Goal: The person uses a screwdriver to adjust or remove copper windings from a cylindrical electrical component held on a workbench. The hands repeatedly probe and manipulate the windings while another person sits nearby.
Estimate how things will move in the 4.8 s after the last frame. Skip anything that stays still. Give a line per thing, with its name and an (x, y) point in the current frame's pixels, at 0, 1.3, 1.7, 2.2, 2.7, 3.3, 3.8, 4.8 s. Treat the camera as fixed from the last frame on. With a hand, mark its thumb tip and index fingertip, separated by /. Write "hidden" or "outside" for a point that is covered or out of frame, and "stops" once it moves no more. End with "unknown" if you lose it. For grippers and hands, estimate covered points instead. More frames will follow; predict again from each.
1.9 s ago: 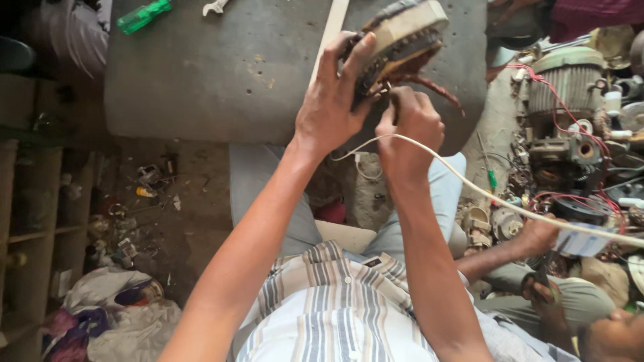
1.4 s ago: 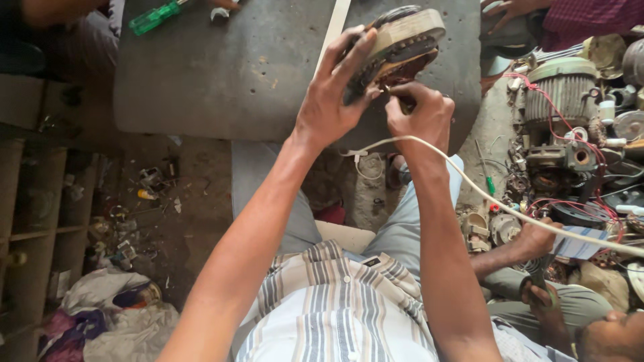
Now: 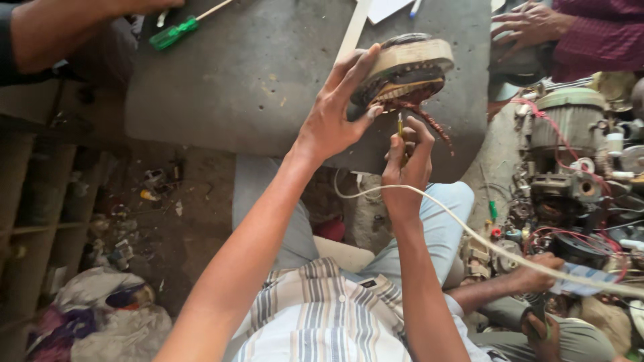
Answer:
round motor stator with copper windings: (402, 70) (402, 69) (391, 67) (384, 72) (388, 74) (394, 88) (392, 78) (398, 78)
small yellow screwdriver: (401, 131) (463, 98) (515, 115) (418, 128) (444, 121) (454, 115) (407, 162) (402, 145)
left hand: (377, 110)/(374, 46) (374, 112)/(372, 42) (367, 110)/(361, 41) (360, 114)/(355, 48) (364, 116)/(358, 50) (366, 125)/(367, 64) (369, 119)/(362, 57) (378, 122)/(367, 56)
right hand: (397, 138)/(408, 121) (444, 106)/(441, 107) (488, 99)/(495, 92) (411, 122)/(417, 102) (404, 136)/(417, 107) (431, 124)/(434, 108) (414, 143)/(425, 126) (393, 142)/(399, 125)

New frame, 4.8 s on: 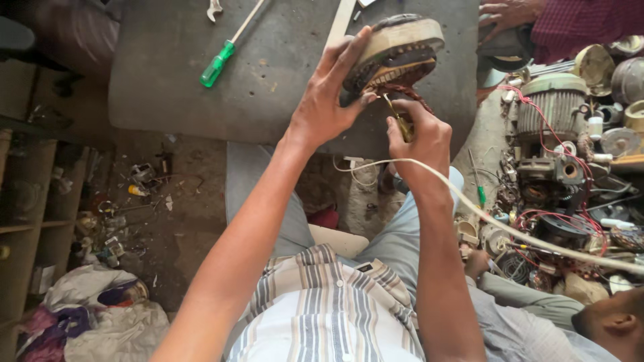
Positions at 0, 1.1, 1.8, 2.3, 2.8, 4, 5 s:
round motor stator with copper windings: (395, 52) (389, 37) (385, 47) (380, 52) (383, 46) (392, 38) (390, 44)
small yellow screwdriver: (399, 121) (379, 100) (375, 104) (377, 108) (384, 95) (472, 84) (432, 102)
left hand: (376, 99)/(366, 29) (366, 87)/(355, 18) (363, 94)/(354, 24) (359, 97)/(349, 28) (362, 95)/(351, 21) (367, 89)/(357, 11) (365, 93)/(356, 15)
right hand: (390, 118)/(396, 101) (377, 99)/(380, 83) (374, 98)/(377, 89) (374, 108)/(378, 95) (377, 91)/(390, 74) (451, 78)/(447, 84) (420, 90)/(423, 94)

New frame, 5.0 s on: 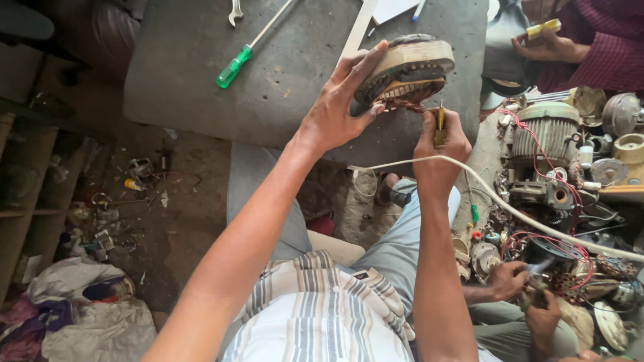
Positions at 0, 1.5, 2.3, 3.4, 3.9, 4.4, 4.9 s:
small yellow screwdriver: (440, 124) (419, 125) (415, 135) (494, 136) (420, 124) (464, 131) (438, 139)
right hand: (430, 112)/(432, 115) (422, 123)/(428, 100) (419, 119)/(427, 117) (484, 109)/(473, 114) (419, 120)/(422, 102) (434, 141)/(423, 110) (419, 127)/(424, 109)

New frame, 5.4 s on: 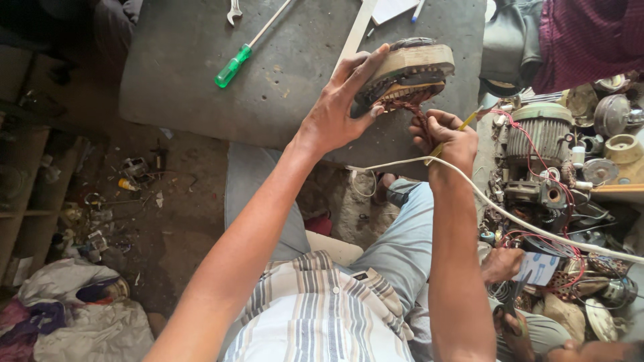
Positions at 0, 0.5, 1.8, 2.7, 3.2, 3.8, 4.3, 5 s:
round motor stator with copper windings: (406, 72) (406, 71) (407, 52) (404, 60) (405, 61) (407, 64) (411, 55) (409, 60)
small yellow screwdriver: (458, 130) (449, 129) (396, 113) (391, 122) (412, 129) (431, 117) (465, 108) (426, 122)
left hand: (379, 111)/(383, 48) (379, 110)/(382, 48) (381, 94)/(382, 30) (376, 101)/(380, 36) (378, 103)/(379, 36) (378, 106)/(380, 37) (380, 99)/(384, 30) (381, 104)/(383, 36)
right hand: (433, 116)/(429, 111) (431, 122)/(431, 108) (390, 114)/(393, 101) (390, 112)/(400, 101) (402, 132)/(417, 117) (423, 107)/(429, 109) (447, 100)/(445, 105) (432, 122)/(433, 96)

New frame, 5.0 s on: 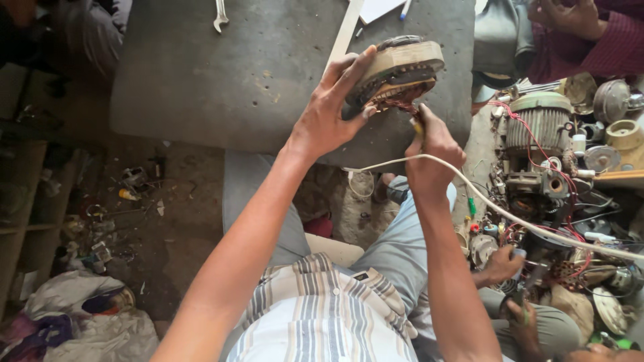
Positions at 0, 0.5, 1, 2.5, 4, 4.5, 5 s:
round motor stator with copper windings: (396, 70) (389, 74) (392, 72) (395, 69) (394, 58) stops
small yellow screwdriver: (418, 127) (449, 122) (445, 138) (454, 142) (384, 113) (392, 112) (398, 107)
left hand: (373, 112)/(371, 50) (369, 114)/(365, 51) (369, 113)/(366, 50) (371, 111)/(367, 47) (371, 102)/(367, 36) stops
right hand: (423, 127)/(423, 102) (426, 120)/(416, 121) (417, 127)/(420, 118) (436, 137)/(435, 124) (381, 117)/(386, 99) (387, 114)/(397, 96) (387, 104)/(395, 90)

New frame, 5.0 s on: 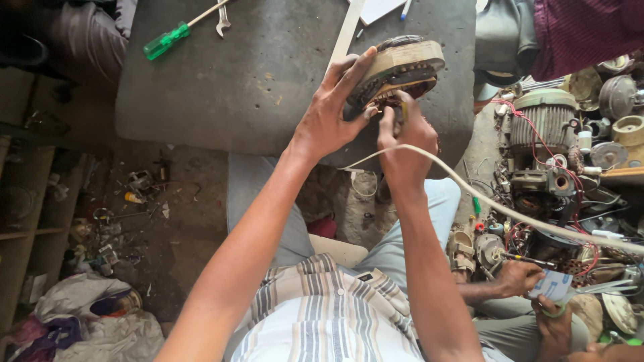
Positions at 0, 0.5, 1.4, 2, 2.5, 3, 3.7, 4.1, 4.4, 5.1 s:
round motor stator with copper windings: (397, 70) (397, 74) (412, 69) (409, 75) (412, 77) (412, 82) (403, 77) stops
small yellow screwdriver: (401, 113) (424, 136) (470, 154) (471, 116) (488, 138) (458, 144) (458, 148) (442, 161) (454, 148) (488, 153)
left hand: (375, 113)/(371, 50) (377, 114)/(372, 51) (390, 115)/(400, 77) (421, 132)/(443, 111) (427, 136)/(449, 117) (422, 141)/(449, 124) (411, 138)/(442, 122) (417, 133)/(439, 120) (415, 134)/(436, 125) (423, 141)/(445, 131)
right hand: (390, 110)/(399, 96) (414, 121)/(421, 121) (447, 135)/(455, 131) (457, 108)/(450, 113) (463, 124)/(469, 117) (436, 138)/(446, 120) (429, 147)/(450, 119) (443, 154)/(446, 132) (449, 141)/(450, 134) (473, 139)/(466, 138)

